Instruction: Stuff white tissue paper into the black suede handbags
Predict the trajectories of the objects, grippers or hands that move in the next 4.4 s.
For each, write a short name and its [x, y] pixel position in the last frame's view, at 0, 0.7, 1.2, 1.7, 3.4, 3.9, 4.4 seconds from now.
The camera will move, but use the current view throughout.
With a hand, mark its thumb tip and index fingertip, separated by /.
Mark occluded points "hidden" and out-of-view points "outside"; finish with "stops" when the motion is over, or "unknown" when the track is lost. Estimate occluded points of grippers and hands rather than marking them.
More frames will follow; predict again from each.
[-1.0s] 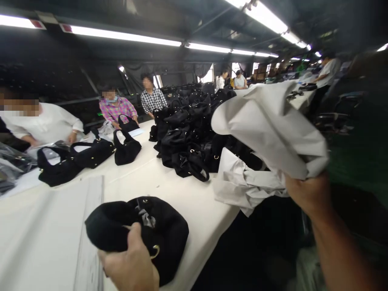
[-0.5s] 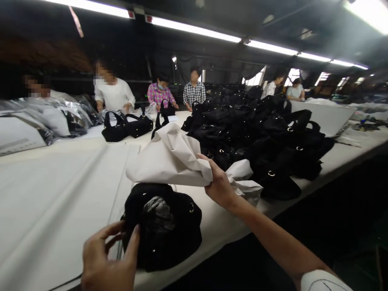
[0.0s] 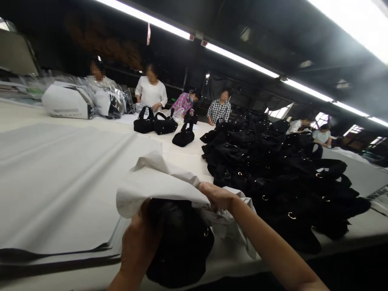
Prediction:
black suede handbag: [179, 242] [175, 236] [168, 258] [171, 251] [161, 230] [154, 228] [156, 238]
crumpled white tissue paper: [179, 192] [212, 168] [219, 191] [224, 210] hidden [209, 192] [210, 187]
left hand: [160, 211]/[152, 205] [162, 203]/[158, 207] [142, 213]/[146, 217] [155, 215]/[160, 207] [150, 209]/[143, 196] [152, 226]/[142, 203] [162, 243]/[153, 216]
right hand: [197, 186]/[185, 185] [210, 167]/[212, 162] unknown

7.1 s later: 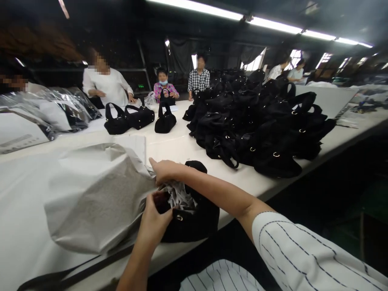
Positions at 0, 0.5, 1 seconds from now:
black suede handbag: [187, 209] [190, 216] [190, 215]
crumpled white tissue paper: [112, 196] [115, 128] [118, 125]
left hand: [175, 205]/[162, 193] [170, 204]/[164, 199] [167, 206]/[167, 195]
right hand: [158, 185]/[149, 161] [177, 170]/[175, 159] [177, 173]/[177, 160]

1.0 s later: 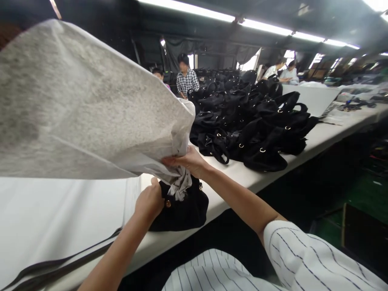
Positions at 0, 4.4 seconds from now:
black suede handbag: [181, 206] [166, 207]
left hand: [158, 198]/[160, 188] [155, 214]/[144, 201]
right hand: [164, 164]/[165, 154] [170, 210]/[164, 209]

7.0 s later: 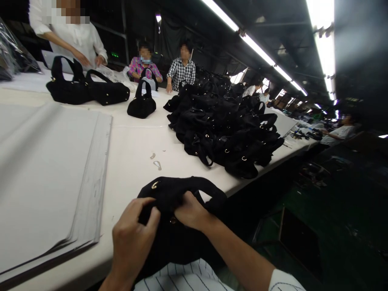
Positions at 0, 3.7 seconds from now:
black suede handbag: [173, 222] [149, 200]
left hand: [154, 206]/[156, 201] [134, 183]/[108, 170]
right hand: [167, 202]/[160, 201] [160, 180]/[163, 174]

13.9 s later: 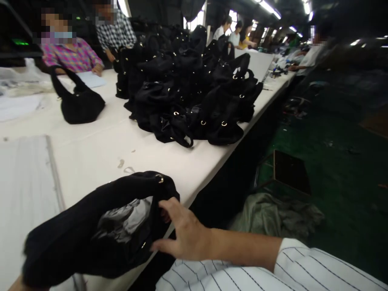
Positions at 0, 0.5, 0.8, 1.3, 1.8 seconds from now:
black suede handbag: [109, 230] [86, 226] [104, 218] [123, 209] [121, 211]
crumpled white tissue paper: [124, 220] [92, 218] [108, 205] [124, 191] [124, 194]
right hand: [146, 252]/[155, 204] [118, 216]/[115, 187] [160, 162]/[161, 152] [148, 169]/[138, 170] [136, 186]/[141, 184]

